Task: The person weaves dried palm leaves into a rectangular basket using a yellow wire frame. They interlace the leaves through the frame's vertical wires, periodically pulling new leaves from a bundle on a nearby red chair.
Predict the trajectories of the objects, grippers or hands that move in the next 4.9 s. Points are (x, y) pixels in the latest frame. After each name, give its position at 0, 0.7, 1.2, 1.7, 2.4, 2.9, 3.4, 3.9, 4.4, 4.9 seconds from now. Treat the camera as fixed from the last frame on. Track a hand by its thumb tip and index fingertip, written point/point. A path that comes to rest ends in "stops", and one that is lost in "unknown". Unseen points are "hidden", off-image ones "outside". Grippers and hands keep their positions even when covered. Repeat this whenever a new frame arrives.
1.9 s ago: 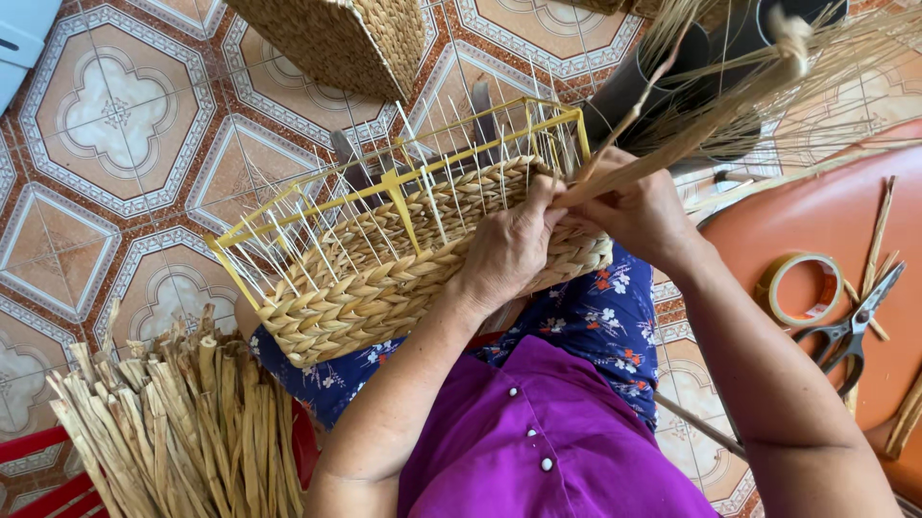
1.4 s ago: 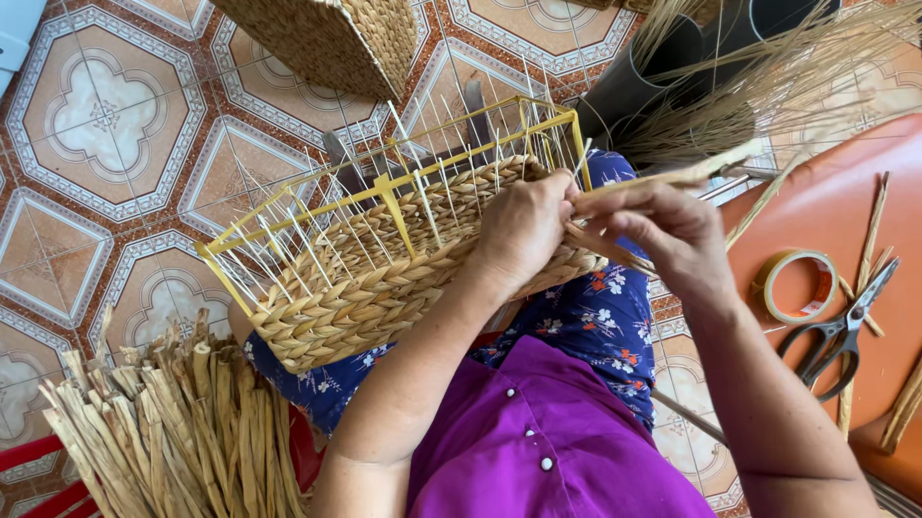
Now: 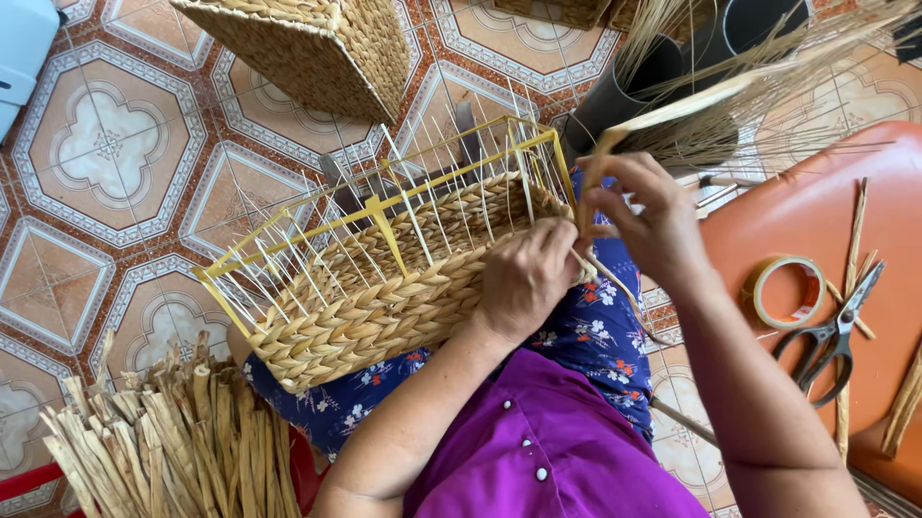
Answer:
woven basket with yellow wire frame: (403, 259) (402, 260) (399, 266) (403, 261) (402, 266) (401, 259) (397, 258) (385, 261) (517, 346) (480, 351)
long dried palm leaf strand: (670, 111) (679, 67) (571, 152) (566, 128) (721, 185) (755, 154) (778, 155) (772, 148) (705, 399) (705, 399)
dried palm leaf strand with brown tip: (612, 281) (644, 301) (644, 313) (620, 270) (631, 289) (635, 309) (637, 239) (639, 139) (473, 371) (473, 371)
left hand: (570, 235)/(566, 228) (567, 204)/(566, 205) (560, 220)/(564, 218) (562, 212)/(565, 210) (567, 228)/(570, 212) (565, 210)/(575, 199) (593, 202)/(570, 201) (559, 143)/(550, 160) (352, 464)/(338, 444) (384, 456)/(358, 430)
right hand: (590, 187)/(586, 165) (583, 158)/(575, 156) (602, 177)/(596, 181) (651, 136)/(635, 144) (900, 152)/(887, 171) (593, 276)/(608, 221) (591, 192)/(581, 180) (650, 232)/(642, 215) (690, 336)/(663, 249) (624, 380)/(642, 307)

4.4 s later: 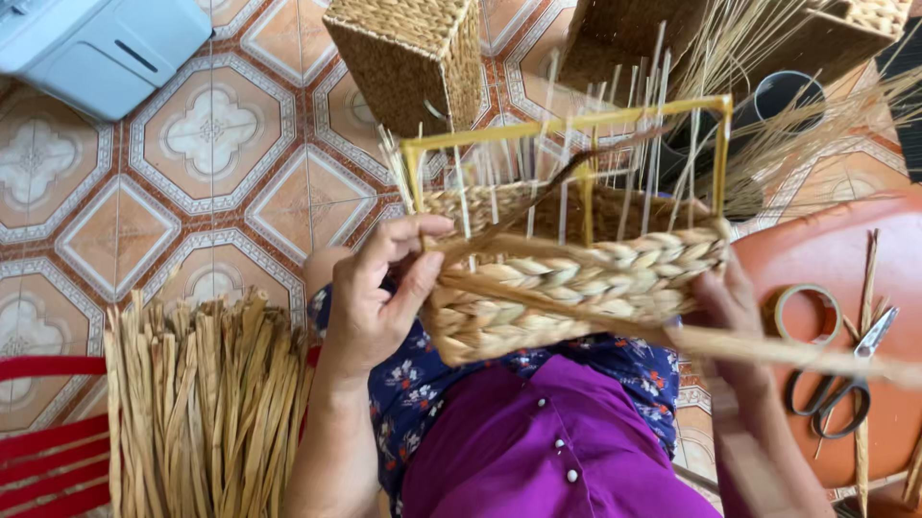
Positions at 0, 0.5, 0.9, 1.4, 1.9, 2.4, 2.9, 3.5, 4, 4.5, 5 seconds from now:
woven basket with yellow wire frame: (569, 230) (534, 243) (526, 251) (515, 251) (511, 254) (512, 250) (514, 249) (524, 247) (519, 242) (515, 239) (511, 243)
long dried palm leaf strand: (706, 342) (706, 342) (640, 410) (608, 420) (618, 429) (594, 435) (566, 427) (640, 350) (522, 336) (541, 337) (515, 326)
dried palm leaf strand with brown tip: (555, 184) (555, 184) (536, 339) (514, 266) (458, 293) (528, 315) (473, 320) (462, 385) (446, 409) (444, 405) hidden
left hand: (441, 249)/(443, 221) (430, 320)/(421, 282) (429, 324)/(424, 302) (431, 318)/(423, 302) (415, 318)/(409, 305) (433, 311)/(440, 294) (404, 298)/(415, 299) (440, 312)/(431, 300) (461, 289)/(454, 290) (432, 288)/(447, 276) (452, 281)/(446, 273)
right hand: (702, 274)/(688, 219) (642, 301)/(667, 239) (508, 348)/(493, 275) (494, 295)/(478, 262) (448, 308)/(451, 293) (463, 344)/(475, 291) (515, 408)/(476, 395) (487, 306)/(468, 265) (492, 344)/(488, 318) (548, 312)/(552, 293) (490, 359)/(476, 319)

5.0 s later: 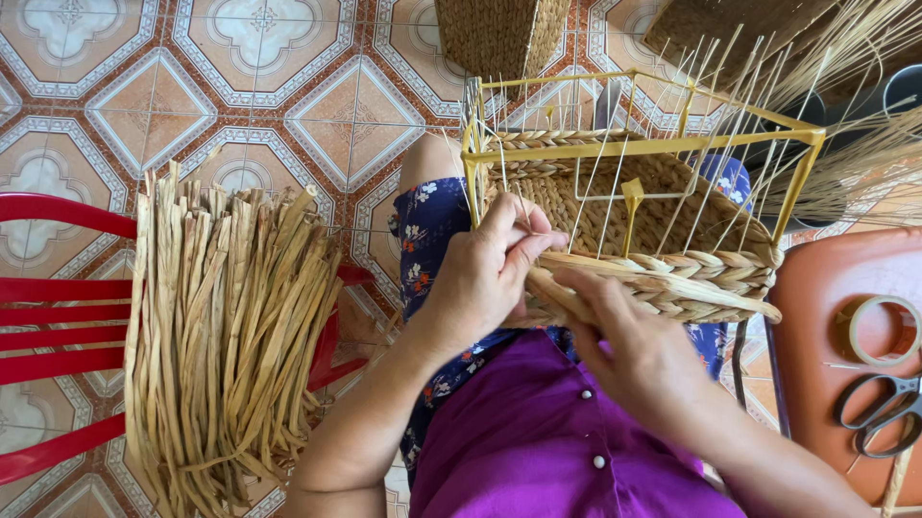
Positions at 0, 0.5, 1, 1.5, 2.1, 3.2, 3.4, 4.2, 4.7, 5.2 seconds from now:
long dried palm leaf strand: (565, 299) (620, 221) (675, 225) (610, 264) (640, 258) (660, 260) (653, 289) (626, 279) hidden hidden
left hand: (551, 234)/(543, 225) (571, 256)/(557, 248) (551, 268)/(553, 250) (575, 265)/(583, 250) (567, 254)/(569, 216) (606, 243)/(605, 246) (609, 255)/(613, 247) (613, 261)/(609, 241) (630, 285)/(612, 279) (612, 250)/(604, 239)
right hand: (570, 323)/(565, 279) (677, 291)/(674, 276) (650, 245)/(638, 243) (611, 293)/(629, 262) (616, 337)/(622, 296) (669, 279)/(686, 236) (695, 300)/(712, 244) (645, 310)/(653, 296) (655, 266)/(678, 250) (654, 266)/(647, 218)

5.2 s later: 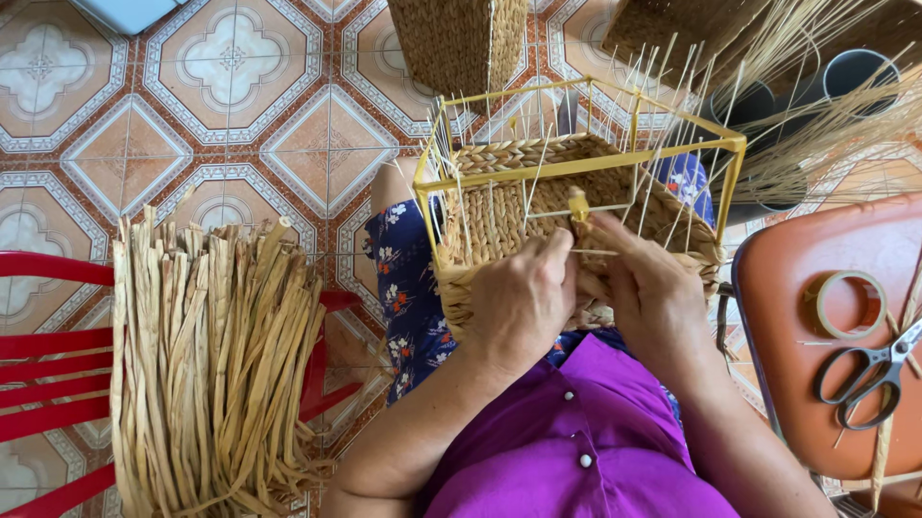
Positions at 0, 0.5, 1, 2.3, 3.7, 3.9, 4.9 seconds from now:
long dried palm leaf strand: hidden hidden (617, 303) (617, 303) (727, 245) (728, 212) (694, 321)
left hand: (571, 251)/(563, 242) (574, 252)/(561, 264) (553, 262)/(561, 240) (484, 342)/(457, 265) (580, 266)/(600, 252) (574, 273)/(592, 251) (587, 268)/(595, 257)
right hand: (612, 262)/(601, 217) (599, 250)/(608, 228) (633, 259)/(610, 219) (664, 239)/(652, 232) (612, 315)/(629, 257) (617, 289)/(622, 260) (621, 281)/(624, 267)

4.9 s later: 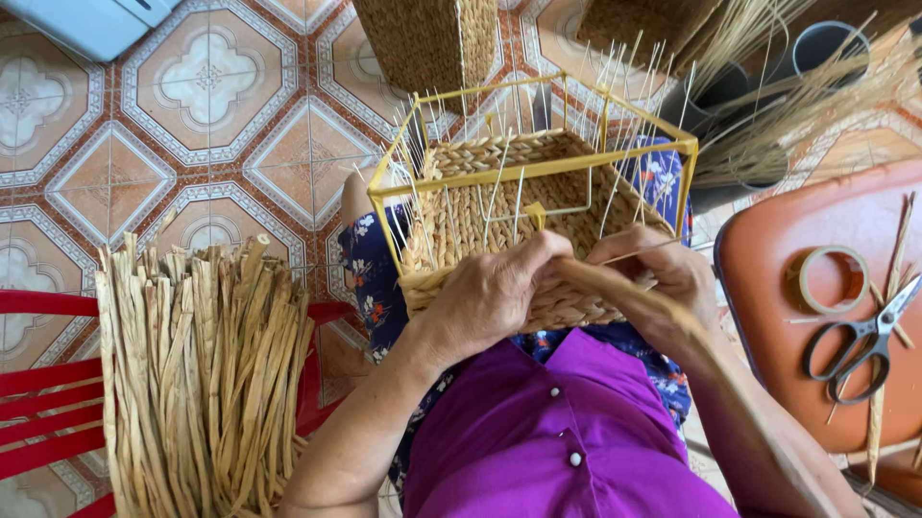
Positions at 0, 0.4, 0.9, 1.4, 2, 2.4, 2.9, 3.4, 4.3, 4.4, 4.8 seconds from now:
long dried palm leaf strand: (663, 309) (676, 223) (727, 292) (681, 237) (713, 276) (641, 255) (698, 263) (700, 256) (668, 317) stops
left hand: (554, 265)/(560, 254) (560, 244)/(561, 236) (570, 269)/(557, 255) (558, 233)/(565, 235) (558, 236)/(562, 234) (580, 257)/(585, 236) (569, 238)/(560, 223) (579, 264)/(577, 247) (553, 250)/(558, 218) (531, 256)/(533, 220) (197, 315)/(194, 304)
right hand: (591, 275)/(593, 261) (657, 260)/(651, 249) (575, 272)/(577, 242) (660, 263)/(651, 251) (617, 298)/(611, 284) (674, 260)/(687, 231) (633, 352)/(590, 335) (611, 254)/(609, 238) (727, 247)/(741, 230) (745, 243)/(757, 228) (740, 260)/(742, 259)

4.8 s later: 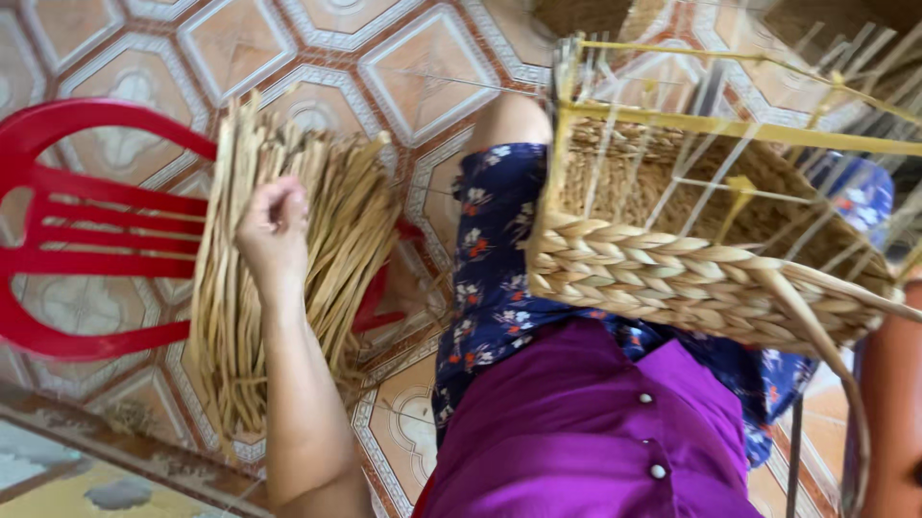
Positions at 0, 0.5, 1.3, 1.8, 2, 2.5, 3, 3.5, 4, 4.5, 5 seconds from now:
woven basket with yellow wire frame: (728, 209) (728, 209) (728, 209) (701, 173) (699, 171) (706, 175) (698, 180) (705, 180) (681, 186) (703, 178) (719, 178)
long dried palm leaf strand: (828, 353) (828, 353) (819, 351) (814, 350) (828, 375) (818, 405) (779, 399) outside (845, 344) (771, 366) (785, 362)
thin dried palm leaf strand: hidden (314, 219) (543, 284) outside outside outside outside (823, 291) (888, 303) outside outside
left hand: (298, 192)/(298, 180) (328, 213)/(317, 210) (728, 341)/(791, 299) (714, 279)/(723, 253) (737, 256)/(740, 226) (745, 266)/(751, 254) (737, 278)/(733, 263) (787, 276)/(793, 257) (742, 253)/(741, 243) (791, 253)/(792, 245) (816, 265)/(809, 247)

